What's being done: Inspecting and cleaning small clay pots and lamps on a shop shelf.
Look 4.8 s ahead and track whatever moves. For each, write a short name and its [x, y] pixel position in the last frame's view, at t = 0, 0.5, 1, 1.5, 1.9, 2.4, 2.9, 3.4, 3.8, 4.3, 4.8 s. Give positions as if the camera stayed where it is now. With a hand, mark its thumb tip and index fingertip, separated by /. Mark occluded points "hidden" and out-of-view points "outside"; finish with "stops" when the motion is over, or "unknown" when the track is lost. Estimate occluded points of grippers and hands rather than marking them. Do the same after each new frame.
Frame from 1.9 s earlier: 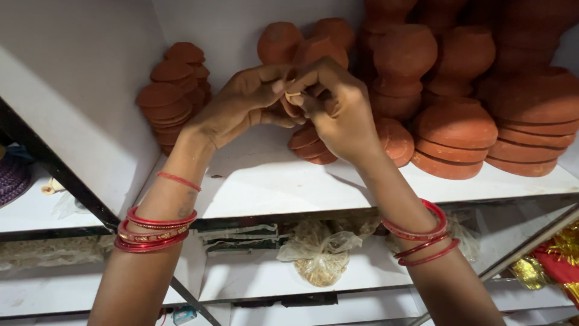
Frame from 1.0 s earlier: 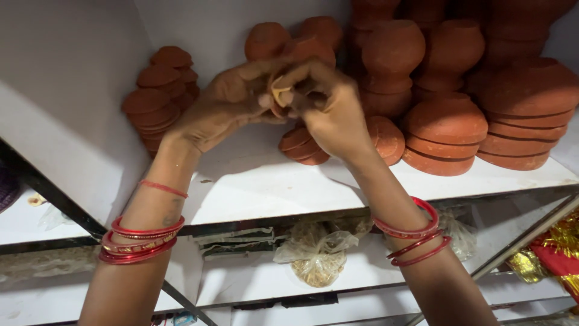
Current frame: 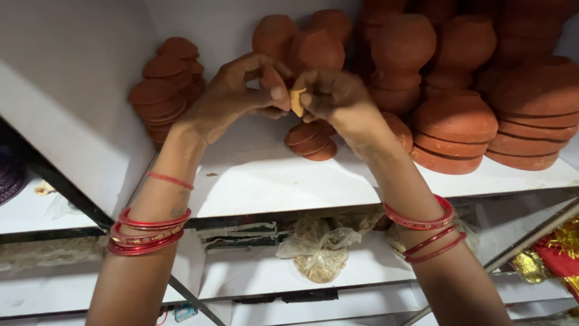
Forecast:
small folded tan scrubbing piece: [297, 101] [307, 78] [302, 80] [311, 75] [301, 85] [307, 79] [311, 77] [308, 80] [308, 82] [307, 82] [302, 93]
small clay lamp: [275, 88] [286, 81] [283, 78] [288, 81] [276, 65] [303, 102] [180, 20] [175, 35] [170, 46] [165, 61] [165, 61]
left hand: [285, 99]/[288, 72] [272, 68]/[288, 70] [287, 82]/[292, 58] [287, 95]/[297, 46] [277, 74]/[283, 37] [305, 124]/[311, 81] [194, 33]/[170, 3] [177, 57]/[161, 50] [161, 55]/[159, 56] [306, 143]/[303, 119] [309, 150]/[305, 132]
right hand: [301, 99]/[295, 92] [317, 79]/[309, 64] [306, 90]/[300, 73] [317, 71]/[318, 63] [307, 85]/[307, 76] [310, 75]/[314, 70] [314, 73]/[318, 66] [314, 78]/[317, 72] [308, 78]/[316, 73] [310, 81]/[314, 74] [301, 90]/[306, 84]

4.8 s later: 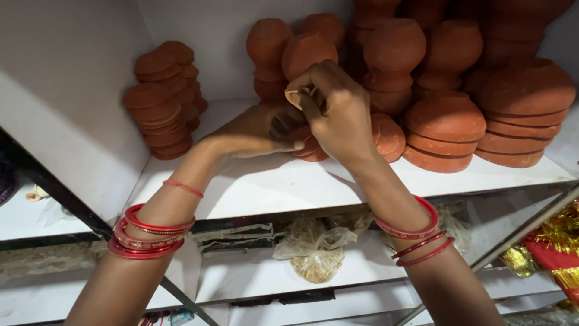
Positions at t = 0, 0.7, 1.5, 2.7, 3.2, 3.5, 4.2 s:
small folded tan scrubbing piece: [293, 97] [288, 100] [285, 106] [285, 92] [287, 98] [283, 108] [288, 99]
small clay lamp: [300, 138] [286, 106] [285, 111] [286, 113] [279, 99] [276, 95] [288, 113]
left hand: [303, 153]/[298, 136] [281, 94]/[292, 81] [276, 104]/[290, 80] [270, 107]/[291, 91] [276, 110]/[288, 69] [270, 100]/[286, 63] [280, 111]/[296, 83]
right hand: [292, 94]/[296, 88] [295, 98]/[293, 86] [287, 105]/[289, 97] [291, 97]/[291, 89] [295, 105]/[294, 97] [288, 109]/[287, 105] [296, 97]/[294, 94]

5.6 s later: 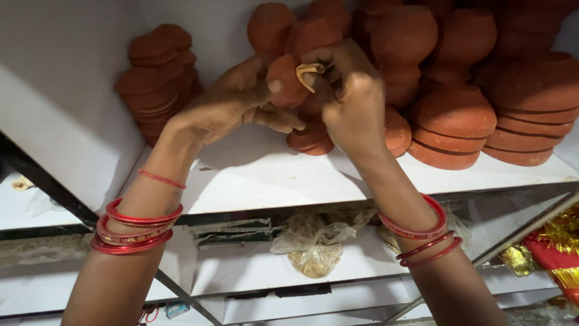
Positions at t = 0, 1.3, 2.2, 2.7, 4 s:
small folded tan scrubbing piece: [308, 74] [306, 78] [300, 81] [300, 81] [305, 86]
small clay lamp: [287, 81] [275, 70] [180, 70] [138, 70] [138, 70]
left hand: [281, 80]/[293, 62] [292, 102]/[271, 50] [132, 51]/[131, 65] [233, 58]/[228, 21] [218, 95]/[200, 46]
right hand: [311, 76]/[310, 61] [310, 77]/[311, 71] [301, 80]/[302, 73] [302, 79]/[301, 72] [308, 85]/[306, 78]

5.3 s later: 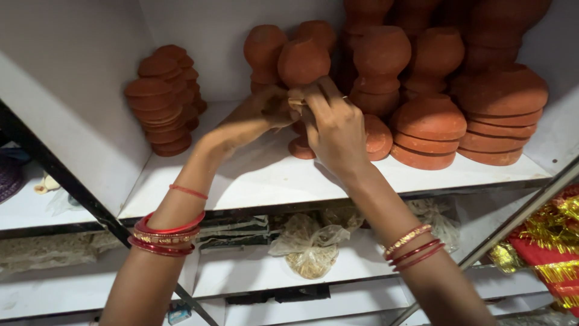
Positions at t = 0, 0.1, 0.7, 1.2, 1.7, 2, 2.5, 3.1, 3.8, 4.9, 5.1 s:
small folded tan scrubbing piece: [296, 103] [304, 96] [266, 71] [297, 43] [287, 41] [276, 49] [275, 63] [278, 52] [284, 58] [282, 61] [285, 70]
small clay lamp: [289, 110] [290, 101] [262, 67] [287, 61] [270, 57] [271, 67] [271, 67] [271, 79] [270, 69] [267, 75] [262, 70]
left hand: [299, 121]/[301, 107] [293, 112]/[287, 104] [242, 50]/[272, 54] [273, 40]/[303, 39] [260, 51]/[295, 37] [262, 51]/[291, 48] [254, 49]/[293, 43] [253, 49]/[293, 47] [255, 46]/[289, 59] [253, 48]/[287, 63] [253, 48]/[284, 44]
right hand: [306, 110]/[297, 94] [313, 100]/[306, 80] [278, 78]/[268, 67] [305, 53]/[296, 34] [298, 57]/[290, 43] [291, 62]/[278, 56] [287, 71]/[278, 53] [290, 62]/[280, 57] [293, 68]/[285, 57] [290, 65]/[282, 57] [286, 79]/[283, 65]

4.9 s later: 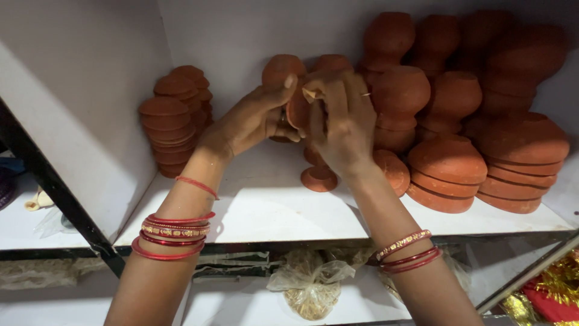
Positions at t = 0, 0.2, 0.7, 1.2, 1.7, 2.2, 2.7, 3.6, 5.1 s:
small folded tan scrubbing piece: [311, 92] [312, 101] [314, 90] [298, 99] [299, 101] [298, 98] [302, 99] [317, 91] [296, 101]
small clay lamp: [298, 105] [295, 100] [292, 101] [219, 37] [200, 38] hidden hidden [181, 80] [181, 80]
small clay lamp: [319, 178] [319, 178] [319, 178] [319, 178] [319, 178] [319, 178] [319, 178] [320, 173] [289, 102]
left hand: [286, 78]/[312, 94] [287, 79]/[312, 76] [285, 75]/[306, 81] [247, 36]/[227, 4] [214, 53]/[191, 24] [207, 92]/[170, 77] [210, 86]/[185, 71] [312, 186]/[309, 168] [280, 81]/[297, 93]
right hand: [318, 96]/[313, 89] [312, 109]/[312, 96] [318, 98]/[314, 87] [301, 105]/[298, 96] [299, 106]/[297, 99] [299, 103]/[299, 97] [305, 106]/[301, 98] [321, 94]/[317, 84] [303, 108]/[300, 95]

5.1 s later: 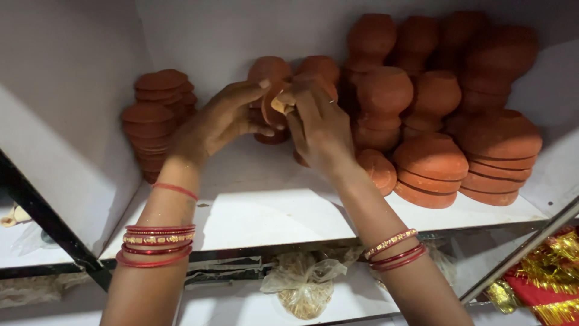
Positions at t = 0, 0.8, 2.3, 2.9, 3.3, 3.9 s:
small folded tan scrubbing piece: [281, 104] [280, 102] [285, 109] [279, 175] [284, 173] [306, 140]
small clay lamp: [274, 105] [277, 98] [282, 86] [201, 95] [185, 101] [161, 110]
left hand: [265, 84]/[283, 95] [267, 92]/[289, 78] [273, 91]/[287, 64] [219, 97]/[218, 74] [190, 127]/[171, 114] [286, 173]/[282, 154]
right hand: [289, 111]/[286, 97] [288, 109]/[285, 98] [292, 109]/[285, 99] [287, 182]/[278, 177] [290, 177]/[285, 175] [313, 158]/[301, 142]

